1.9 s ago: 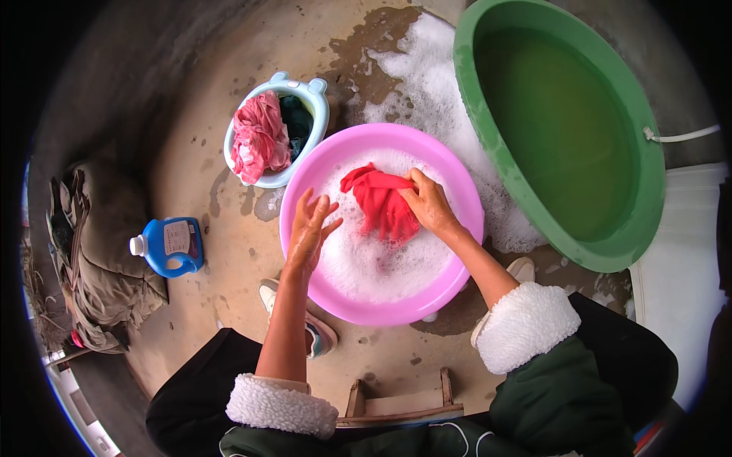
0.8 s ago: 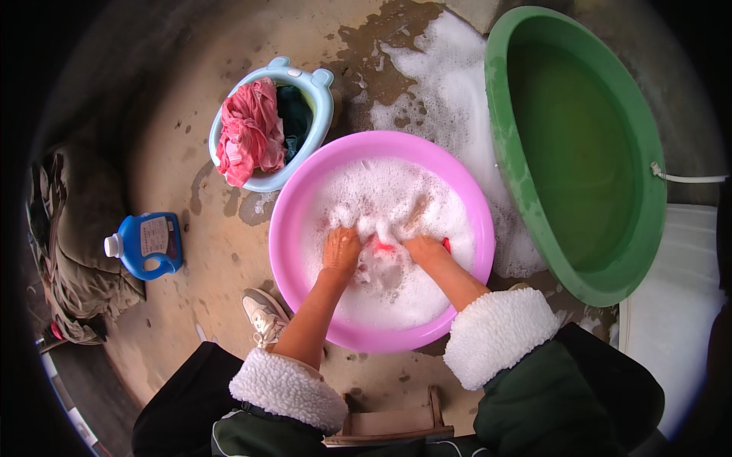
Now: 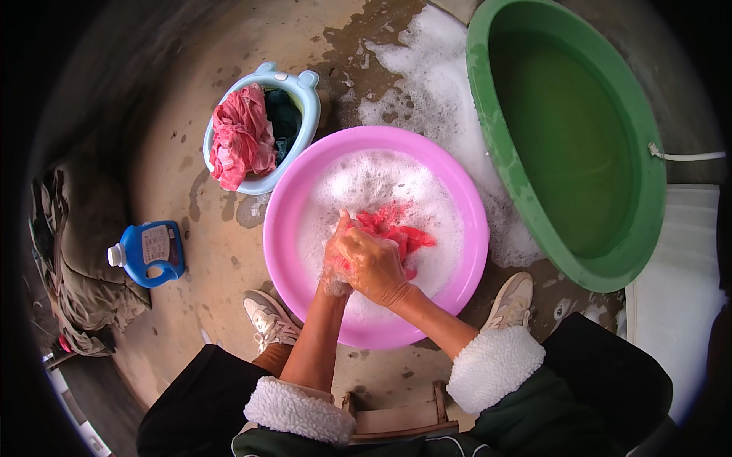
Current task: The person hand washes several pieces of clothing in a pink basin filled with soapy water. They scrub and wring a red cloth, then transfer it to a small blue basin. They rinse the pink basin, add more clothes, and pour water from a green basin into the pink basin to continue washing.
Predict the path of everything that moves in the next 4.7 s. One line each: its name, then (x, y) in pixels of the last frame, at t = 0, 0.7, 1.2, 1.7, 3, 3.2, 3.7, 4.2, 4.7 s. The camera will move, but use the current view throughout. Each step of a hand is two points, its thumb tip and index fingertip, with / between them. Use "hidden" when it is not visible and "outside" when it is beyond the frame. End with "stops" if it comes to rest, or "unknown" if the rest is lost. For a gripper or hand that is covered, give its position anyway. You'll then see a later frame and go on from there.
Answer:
red cloth: (387, 234) (372, 232) (372, 250) (378, 229) (374, 220) (378, 242) (380, 230) (375, 260) (370, 232)
left hand: (338, 214)/(364, 221) (333, 199)/(337, 193) (347, 243)/(349, 229) (333, 215)/(351, 205) (366, 231)/(344, 203) (360, 250)/(350, 227) (340, 229)/(353, 216) (357, 226)/(372, 225) (348, 197)/(353, 203)
right hand: (339, 247)/(345, 241) (392, 202)/(406, 190) (404, 254)/(396, 229) (407, 202)/(398, 190) (384, 219)/(387, 188) (398, 229)/(391, 222) (400, 195)/(395, 184) (358, 214)/(369, 223) (392, 209)/(396, 207)

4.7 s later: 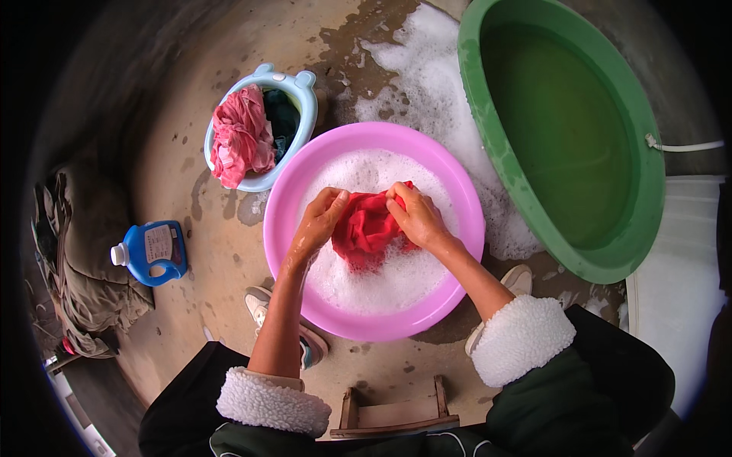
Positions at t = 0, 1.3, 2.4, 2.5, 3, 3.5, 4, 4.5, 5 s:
red cloth: (368, 226) (392, 231) (385, 238) (382, 237) (361, 229) (361, 237) (352, 212) (309, 258) (346, 223)
left hand: (346, 192)/(352, 198) (375, 225)/(376, 222) (338, 244)/(345, 228) (340, 239)/(342, 227) (331, 205)/(360, 202) (347, 214)/(367, 211) (324, 224)/(315, 210) (338, 231)/(340, 213) (316, 223)/(324, 201)
right hand: (389, 203)/(393, 201) (342, 236)/(348, 228) (396, 219)/(388, 206) (393, 207)/(388, 194) (357, 217)/(362, 202) (337, 231)/(348, 223) (375, 220)/(378, 180) (393, 223)/(388, 210) (378, 210)/(379, 193)

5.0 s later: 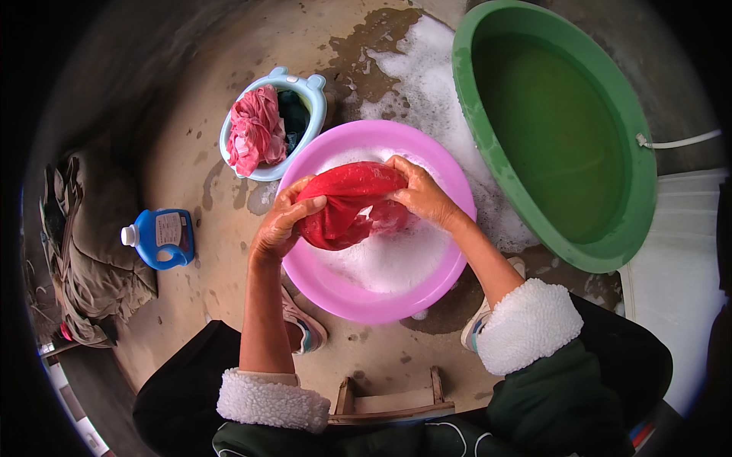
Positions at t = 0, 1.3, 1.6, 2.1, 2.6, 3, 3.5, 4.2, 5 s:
red cloth: (349, 203) (361, 196) (338, 160) (344, 186) (368, 231) (371, 261) (381, 239) (376, 238) (363, 273)
left hand: (324, 199)/(330, 183) (327, 190)/(338, 185) (300, 130)/(329, 127) (259, 163)/(364, 136) (351, 207)/(389, 195) (353, 222)/(394, 227) (404, 275)/(396, 245) (367, 223)/(372, 186) (410, 271)/(407, 219)
right hand: (379, 195)/(379, 180) (389, 183)/(366, 163) (349, 140)/(305, 90) (307, 84)/(333, 36) (419, 185)/(351, 150) (407, 219)/(350, 182) (415, 230)/(414, 212) (382, 260)/(396, 176) (428, 209)/(421, 204)

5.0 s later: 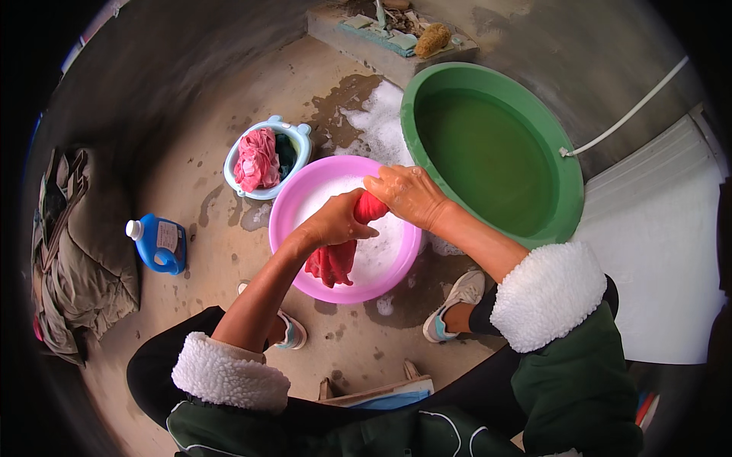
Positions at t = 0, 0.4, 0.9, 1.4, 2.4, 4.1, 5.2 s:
red cloth: (343, 238) (366, 213) (351, 206) (336, 181) (384, 232) (396, 243) (318, 189)
left hand: (375, 234)/(371, 204) (356, 211)/(361, 187) (353, 202)/(342, 167) (347, 185)/(349, 177) (368, 222)/(368, 196) (381, 236)/(382, 219) (370, 210)/(366, 202)
right hand: (383, 190)/(379, 186) (369, 219)/(378, 215) (351, 215)/(362, 219) (336, 169)/(324, 176) (369, 231)/(377, 233) (394, 240)/(402, 235) (378, 167)/(349, 197)

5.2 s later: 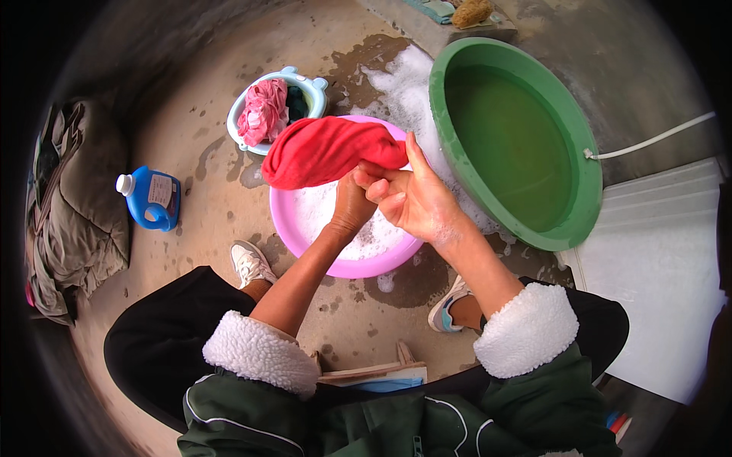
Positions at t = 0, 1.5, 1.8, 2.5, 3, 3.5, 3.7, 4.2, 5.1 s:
red cloth: (332, 151) (382, 233) (383, 149) (301, 96) stops
left hand: (387, 181)/(383, 171) (399, 175)/(389, 165) (384, 177)/(378, 121) (296, 116)/(296, 93) (347, 191)/(350, 195) (335, 204)/(330, 196) (336, 208)/(333, 200) (375, 194)/(384, 202) (377, 197)/(388, 212)
right hand: (407, 135)/(370, 165) (387, 204)/(385, 195) (384, 162)/(381, 133) (393, 171)/(386, 167) (369, 218)/(364, 214) (372, 221)/(363, 208) (373, 216)/(371, 210) (376, 192)/(366, 194) (389, 196)/(381, 190)

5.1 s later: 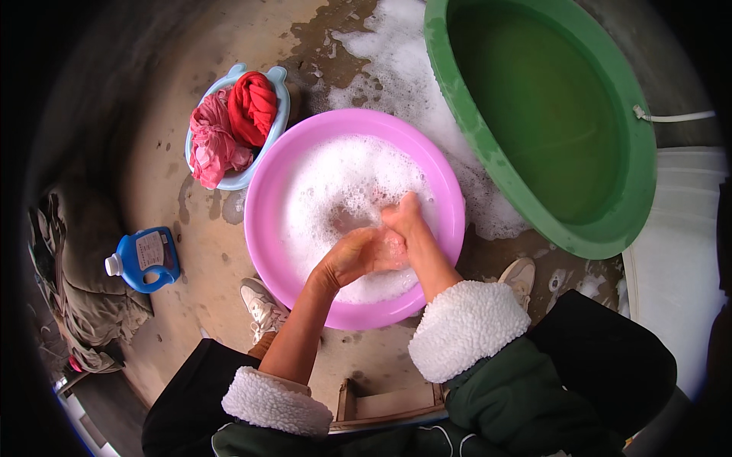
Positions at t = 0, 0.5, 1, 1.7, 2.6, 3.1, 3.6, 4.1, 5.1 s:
pink plastic basin: (355, 218) (355, 218) (355, 218) (355, 218) (352, 216) (353, 214) (358, 194) (359, 197) (357, 209)
left hand: (381, 224)/(398, 240) (359, 220)/(363, 217) (354, 218)/(353, 212) (357, 191)/(374, 187) (281, 210)/(267, 187) (265, 222)/(252, 209) (248, 175)/(247, 158) (248, 183)/(238, 166) (244, 196)/(236, 174)
right hand: (403, 195)/(391, 186) (404, 193)/(401, 188) (390, 192)/(394, 197) (337, 234)/(330, 210) (441, 225)/(463, 186) (441, 226)/(465, 194) (454, 204)/(460, 187) (456, 199)/(458, 191) (471, 206)/(462, 201)

